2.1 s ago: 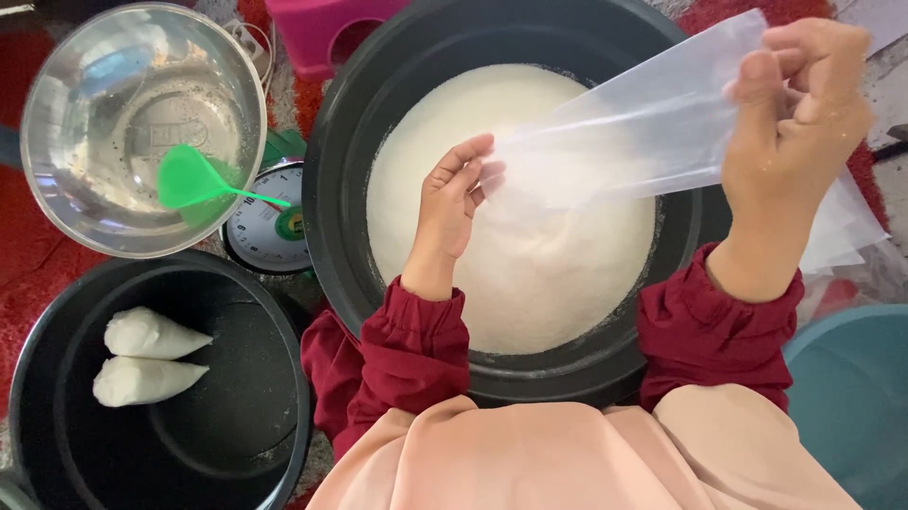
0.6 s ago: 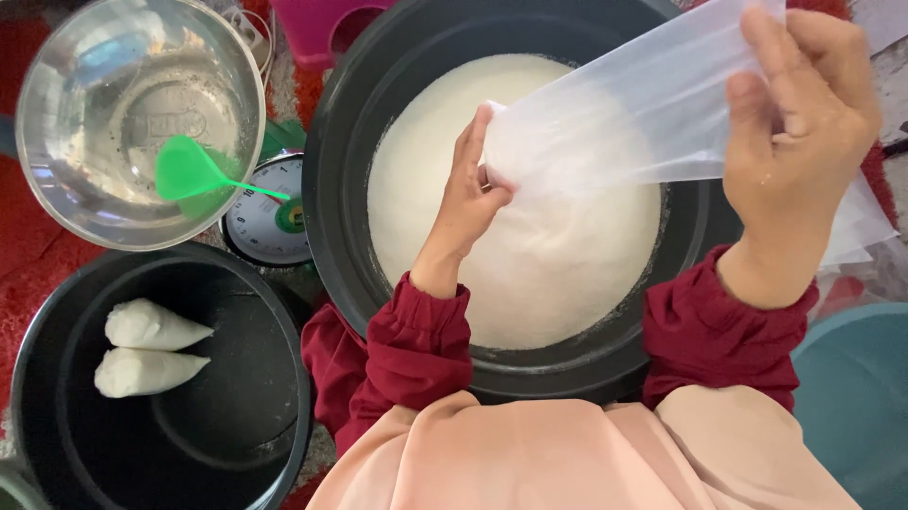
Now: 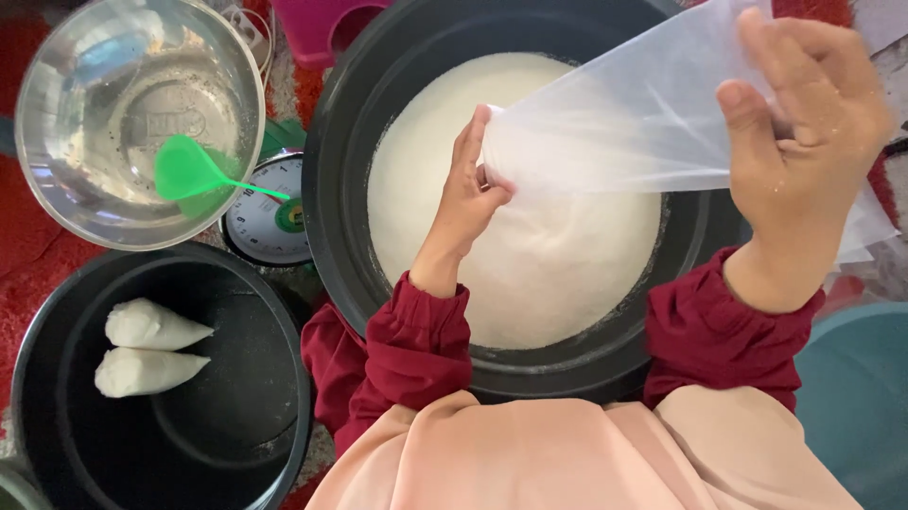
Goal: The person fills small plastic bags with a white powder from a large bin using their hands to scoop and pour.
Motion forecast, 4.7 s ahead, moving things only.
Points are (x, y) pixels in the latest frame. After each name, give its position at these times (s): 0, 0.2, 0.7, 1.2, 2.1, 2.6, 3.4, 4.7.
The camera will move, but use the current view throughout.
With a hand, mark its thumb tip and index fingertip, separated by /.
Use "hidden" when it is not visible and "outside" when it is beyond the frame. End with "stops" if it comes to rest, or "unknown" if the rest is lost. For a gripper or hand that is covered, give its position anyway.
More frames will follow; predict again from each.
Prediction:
left hand: (506, 196)/(487, 109) (506, 197)/(490, 109) (506, 197)/(488, 107) (507, 195)/(490, 107) (510, 197)/(494, 108) (511, 195)/(493, 107) (511, 195)/(495, 106) (522, 181)/(476, 99)
right hand: (707, 77)/(746, 25) (723, 71)/(714, 58) (711, 86)/(720, 41) (709, 84)/(724, 35) (721, 88)/(716, 68) (727, 86)/(712, 84) (717, 126)/(687, 122) (720, 91)/(720, 79)

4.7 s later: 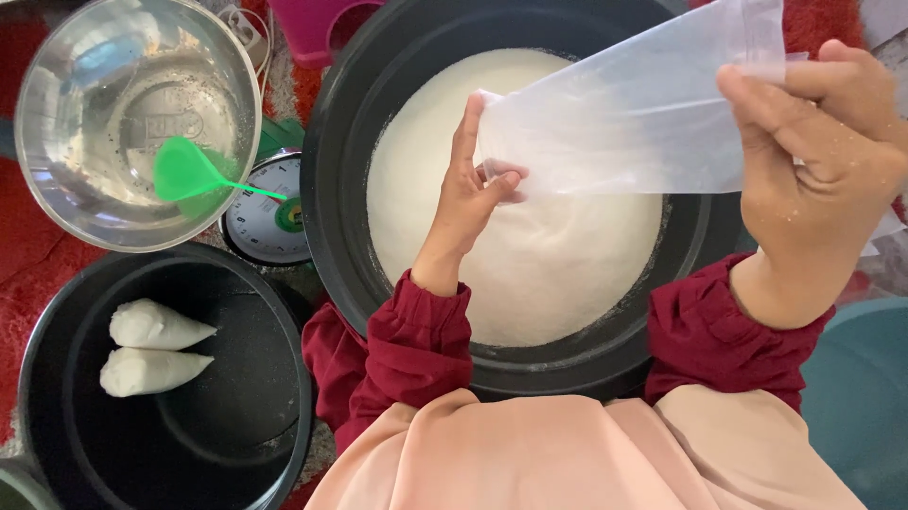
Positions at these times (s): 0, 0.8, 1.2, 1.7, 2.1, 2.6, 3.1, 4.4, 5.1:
empty clear plastic bag: (636, 116) (637, 134) (637, 122) (643, 117) (749, 74) (834, 164) (834, 147) stops
small plastic bag of white powder: (150, 371) (150, 371) (150, 371) (150, 371) (150, 371) (150, 371) (150, 371) (150, 371) (131, 363)
left hand: (522, 181)/(476, 99) (523, 179)/(478, 101) (528, 180)/(481, 102) (528, 182)/(482, 101) (537, 179)/(511, 107) (542, 174)/(525, 115) (522, 164)/(523, 150) (96, 359)/(17, 378) (156, 343)/(93, 398)
right hand: (720, 90)/(721, 78) (671, 127)/(715, 109) (695, 117)/(720, 89) (714, 105)/(728, 104) outside (886, 200)/(893, 185) (718, 144)/(714, 137) (577, 120)/(593, 97) unknown

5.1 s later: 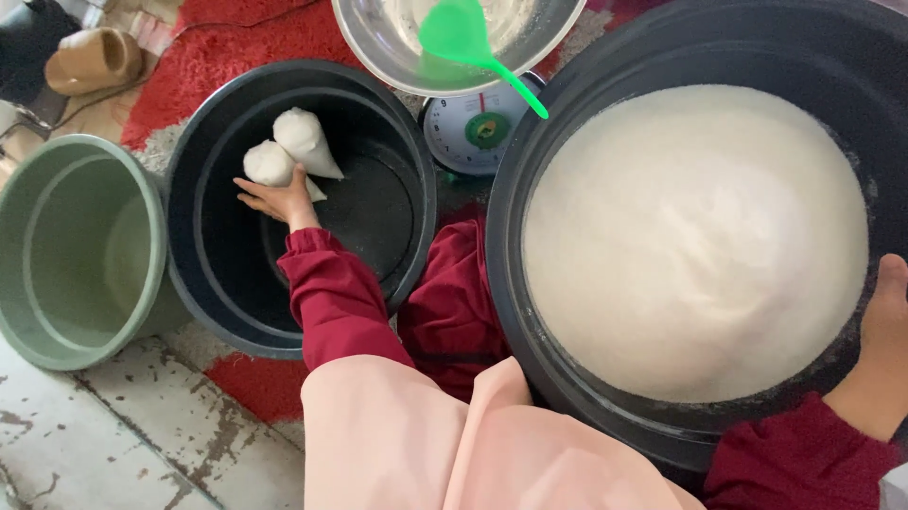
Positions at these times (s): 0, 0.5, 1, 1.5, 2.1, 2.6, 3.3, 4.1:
small plastic bag of white powder: (277, 170) (276, 178) (365, 186) (770, 238) (837, 254) (836, 257) (850, 267) (843, 270)
left hand: (303, 167)/(237, 180) (256, 187)/(240, 170) (375, 198)/(294, 214) (795, 281)/(751, 214) (828, 285)/(833, 227) (847, 262)/(881, 243) (862, 269)/(858, 263) (836, 266)/(845, 266)

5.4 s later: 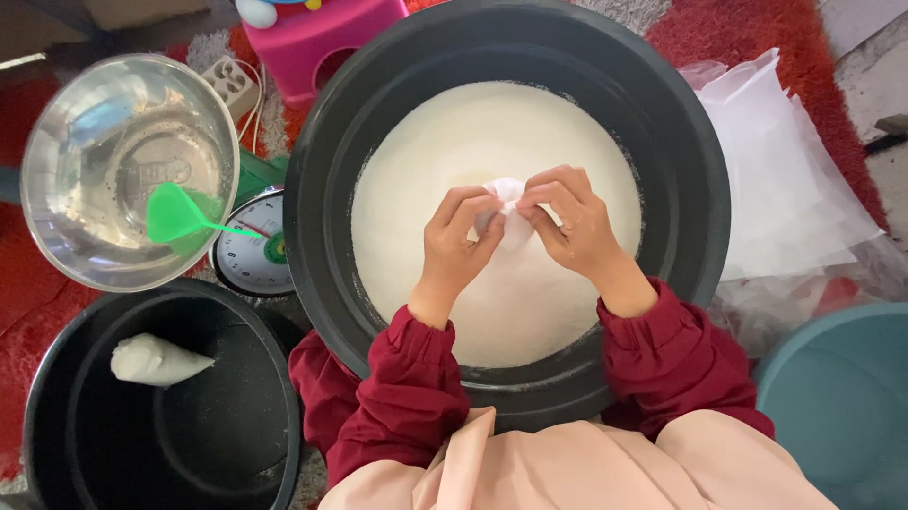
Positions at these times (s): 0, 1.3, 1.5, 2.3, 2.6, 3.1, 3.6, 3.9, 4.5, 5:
left hand: (500, 210)/(501, 204) (496, 206)/(499, 208) (494, 206)/(496, 207) (490, 206)/(495, 207) (505, 211)/(497, 202) (484, 219)/(486, 220) (502, 222)/(498, 199) (504, 216)/(508, 197) (504, 208)/(507, 203) (483, 202)/(488, 192)

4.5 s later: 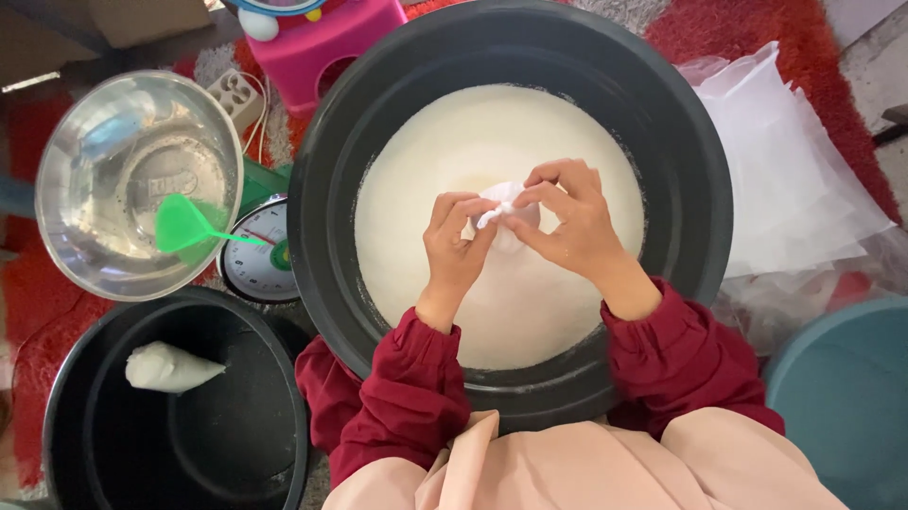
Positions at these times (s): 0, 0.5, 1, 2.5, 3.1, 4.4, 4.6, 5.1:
small plastic bag of white powder: (508, 213) (499, 215) (496, 218) (496, 221) (490, 227) (502, 221) stops
left hand: (497, 211)/(499, 206) (476, 205)/(479, 195) (472, 202)/(482, 189) (489, 216)/(488, 212) (463, 217)/(474, 221) (487, 233)/(495, 230) (484, 240)/(495, 236) (489, 253)/(499, 247)
right hand: (503, 218)/(518, 209) (514, 208)/(518, 212) (507, 212)/(514, 208) (515, 219)/(517, 218) (515, 228)/(517, 233) (530, 225)/(532, 224) (532, 227)/(517, 242) (550, 228)/(528, 198)

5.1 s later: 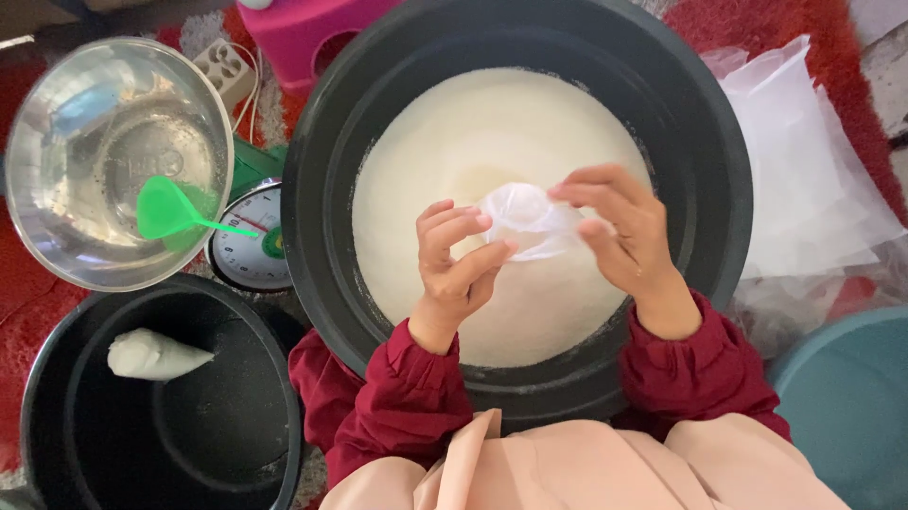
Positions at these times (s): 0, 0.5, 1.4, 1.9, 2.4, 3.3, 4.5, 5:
small plastic bag of white powder: (528, 221) (534, 218) (541, 222) (546, 227) (540, 228) (493, 201) (490, 183) (481, 181)
left hand: (507, 253)/(517, 247) (510, 254)/(520, 247) (514, 257)/(526, 247) (516, 258)/(528, 250) (546, 279)/(495, 181) (414, 194)/(449, 187) (395, 191)/(421, 191) (388, 193)/(410, 193)
right hand: (577, 231)/(552, 196) (593, 183)/(575, 180) (581, 207)/(553, 190) (587, 253)/(566, 184) (595, 229)/(573, 182) (544, 234)/(571, 144) (560, 188)/(572, 156) (534, 222)/(551, 195)

